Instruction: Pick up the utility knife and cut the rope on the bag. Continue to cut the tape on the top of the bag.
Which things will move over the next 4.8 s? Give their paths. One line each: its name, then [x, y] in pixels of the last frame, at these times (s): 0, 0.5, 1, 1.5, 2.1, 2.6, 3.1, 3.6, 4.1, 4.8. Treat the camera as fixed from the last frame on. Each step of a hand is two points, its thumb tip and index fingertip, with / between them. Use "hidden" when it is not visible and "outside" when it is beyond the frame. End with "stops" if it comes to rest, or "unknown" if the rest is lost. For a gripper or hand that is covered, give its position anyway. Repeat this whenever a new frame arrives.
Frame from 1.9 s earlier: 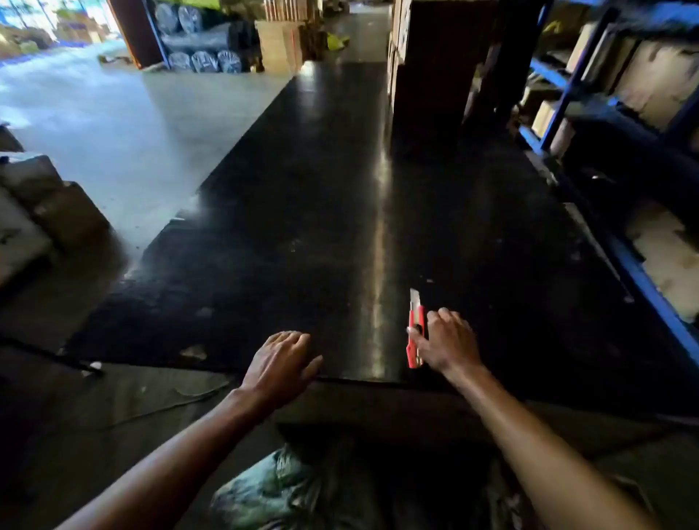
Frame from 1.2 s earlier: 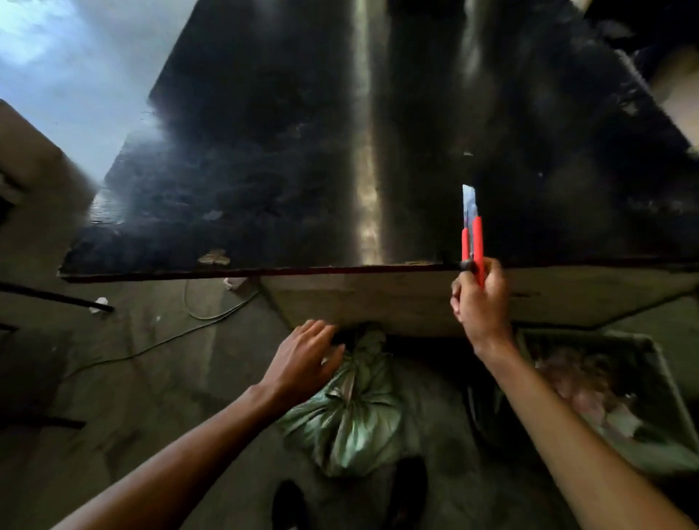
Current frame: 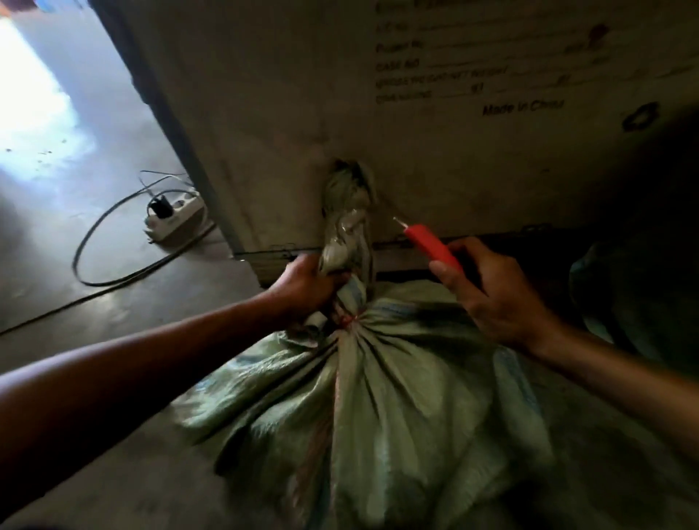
red utility knife: [433, 248] [364, 315] [362, 316] [358, 317] [363, 318] [363, 318] [361, 312] [332, 213] [364, 197] [324, 203]
green woven sack: [366, 388] [313, 408] [314, 407] [315, 405] [317, 405] [320, 401] [320, 406] [325, 405] [315, 360] [297, 355]
left hand: [346, 273]/[342, 275] [247, 251]/[252, 277] [250, 251]/[252, 275] [250, 250]/[254, 273] [255, 251]/[258, 275] [256, 248]/[257, 268] [256, 250]/[257, 272] [272, 256]/[275, 281] [297, 289]/[305, 268] [200, 176]/[197, 185]
right hand: [435, 261]/[436, 259] [374, 342]/[370, 298] [373, 345]/[370, 292] [368, 345]/[368, 296] [375, 348]/[370, 298] [379, 345]/[372, 294] [378, 332]/[382, 289] [341, 252]/[359, 202] [316, 228]/[341, 210] [312, 222]/[319, 232]

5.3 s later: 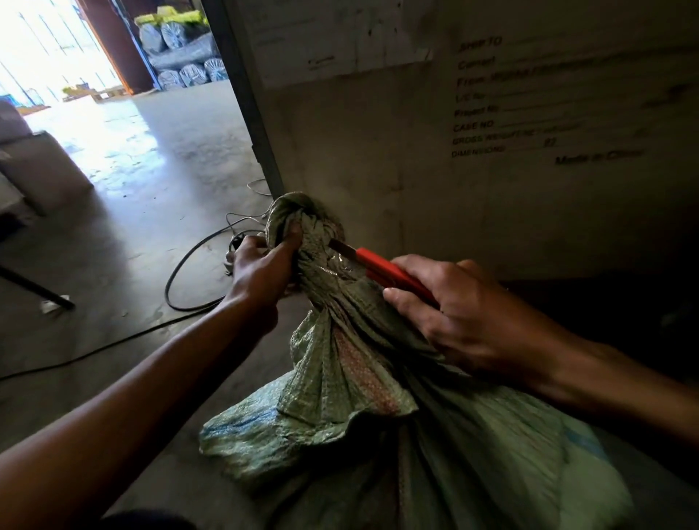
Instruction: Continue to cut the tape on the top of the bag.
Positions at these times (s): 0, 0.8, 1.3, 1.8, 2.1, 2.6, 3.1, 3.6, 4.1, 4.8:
red utility knife: [387, 271] [395, 283] [403, 305] [416, 263] [402, 281] [413, 294] [445, 217] [439, 199] [456, 191] [442, 234]
green woven sack: [382, 410] [388, 416] [387, 422] [386, 409] [386, 412] [387, 417] [395, 391] [401, 376] [395, 376] [398, 393]
left hand: [301, 223]/[289, 236] [300, 234]/[303, 233] [273, 242]/[278, 243] [290, 224]/[298, 228] [287, 227]/[294, 231] [280, 232]/[282, 237] [325, 208]/[335, 215] [339, 214]/[342, 208] [348, 213]/[366, 220] [374, 228]/[333, 223]
right hand: [380, 285]/[380, 289] [393, 301]/[390, 298] [404, 322]/[397, 312] [420, 283]/[402, 268] [406, 298]/[391, 285] [424, 314]/[407, 291] [409, 271]/[427, 225] [418, 233]/[426, 203] [420, 219]/[441, 188] [403, 276]/[425, 241]

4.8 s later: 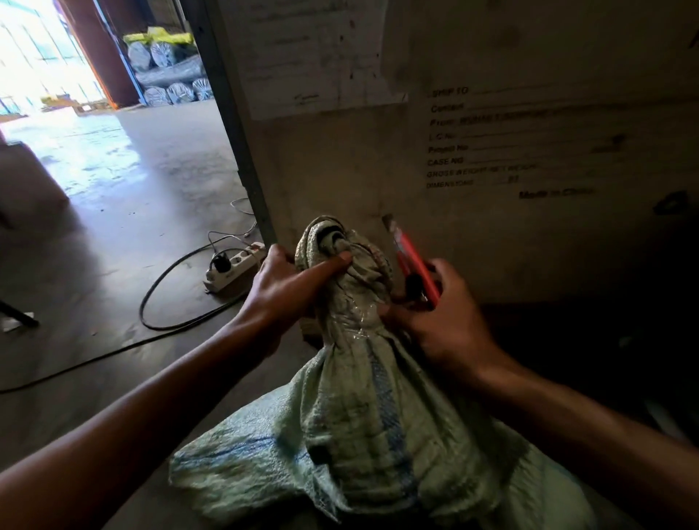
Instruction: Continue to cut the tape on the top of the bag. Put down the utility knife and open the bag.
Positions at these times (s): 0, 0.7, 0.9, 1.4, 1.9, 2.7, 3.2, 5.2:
red utility knife: [414, 262] [381, 320] [372, 323] [367, 336] [407, 277] [413, 261] [462, 241] [660, 523]
green woven sack: [371, 415] [379, 439] [376, 443] [377, 449] [378, 431] [385, 416] [396, 410] [456, 375]
left hand: [351, 255]/[313, 248] [314, 258]/[287, 265] [314, 259]/[285, 265] [313, 260]/[288, 258] [297, 254]/[277, 262] [345, 308]/[345, 272] [394, 289]/[378, 243] [425, 336]/[405, 310]
right hand: [378, 301]/[399, 268] [374, 332]/[369, 322] [365, 335]/[361, 320] [364, 348]/[365, 332] [411, 304]/[408, 291] [390, 314]/[399, 271] [455, 280]/[449, 252] unknown

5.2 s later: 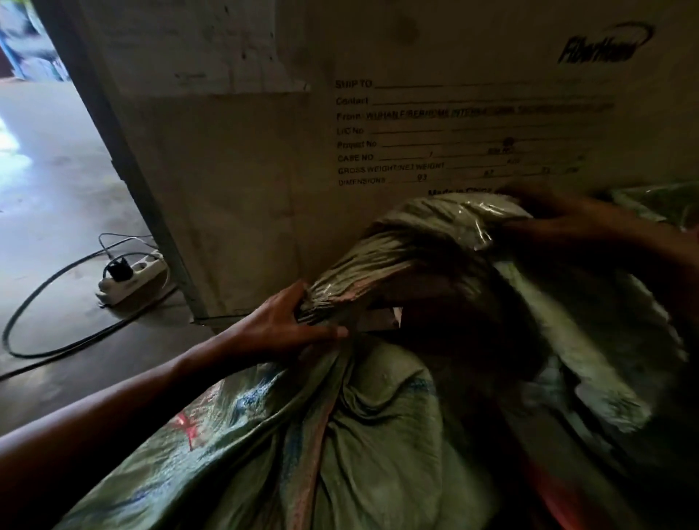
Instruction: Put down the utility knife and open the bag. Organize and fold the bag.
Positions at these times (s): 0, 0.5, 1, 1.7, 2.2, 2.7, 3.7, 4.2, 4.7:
green woven sack: [371, 377] outside hidden hidden hidden hidden hidden hidden hidden
left hand: [340, 339]/[320, 313] [265, 87]/[300, 125] unknown

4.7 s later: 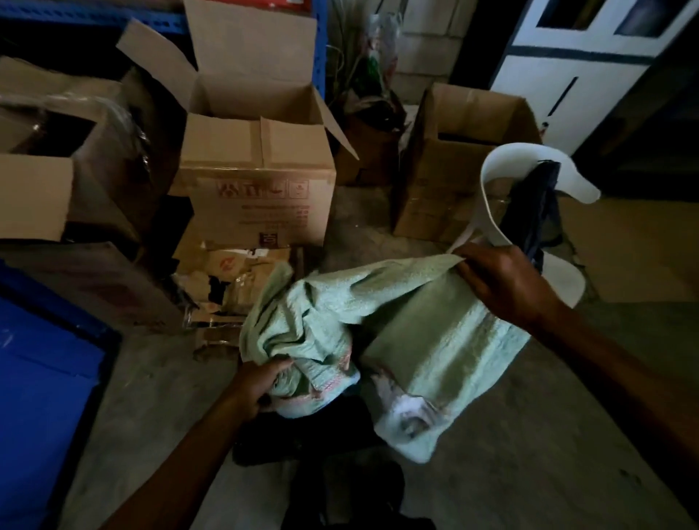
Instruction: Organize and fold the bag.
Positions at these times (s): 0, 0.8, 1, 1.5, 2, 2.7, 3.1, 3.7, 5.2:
green woven sack: [377, 333] [391, 383] [392, 389] [367, 369] [362, 372] [336, 350] [301, 328] [272, 305] [237, 89]
left hand: [296, 359]/[284, 361] [389, 342]/[384, 335] [408, 355]/[386, 312] [340, 279]/[333, 267] [342, 304]/[347, 292] [211, 257]/[206, 242] [177, 224]/[163, 203] [97, 190]/[85, 172] outside
right hand: [459, 260]/[453, 255] [450, 339]/[450, 317] [443, 311]/[433, 299] [410, 318]/[405, 322] [393, 361]/[400, 323] [398, 274]/[400, 251] [431, 251]/[431, 234] [405, 183]/[387, 169] outside

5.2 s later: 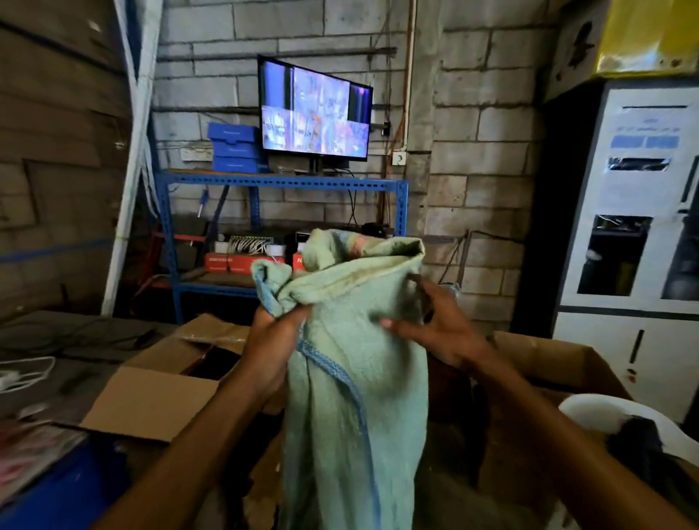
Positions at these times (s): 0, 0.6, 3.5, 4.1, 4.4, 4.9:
green woven sack: [355, 377] [407, 377] hidden hidden hidden hidden
left hand: [314, 299]/[308, 279] [425, 326]/[403, 287] unknown
right hand: [382, 320]/[394, 273] [403, 308]/[396, 302] unknown

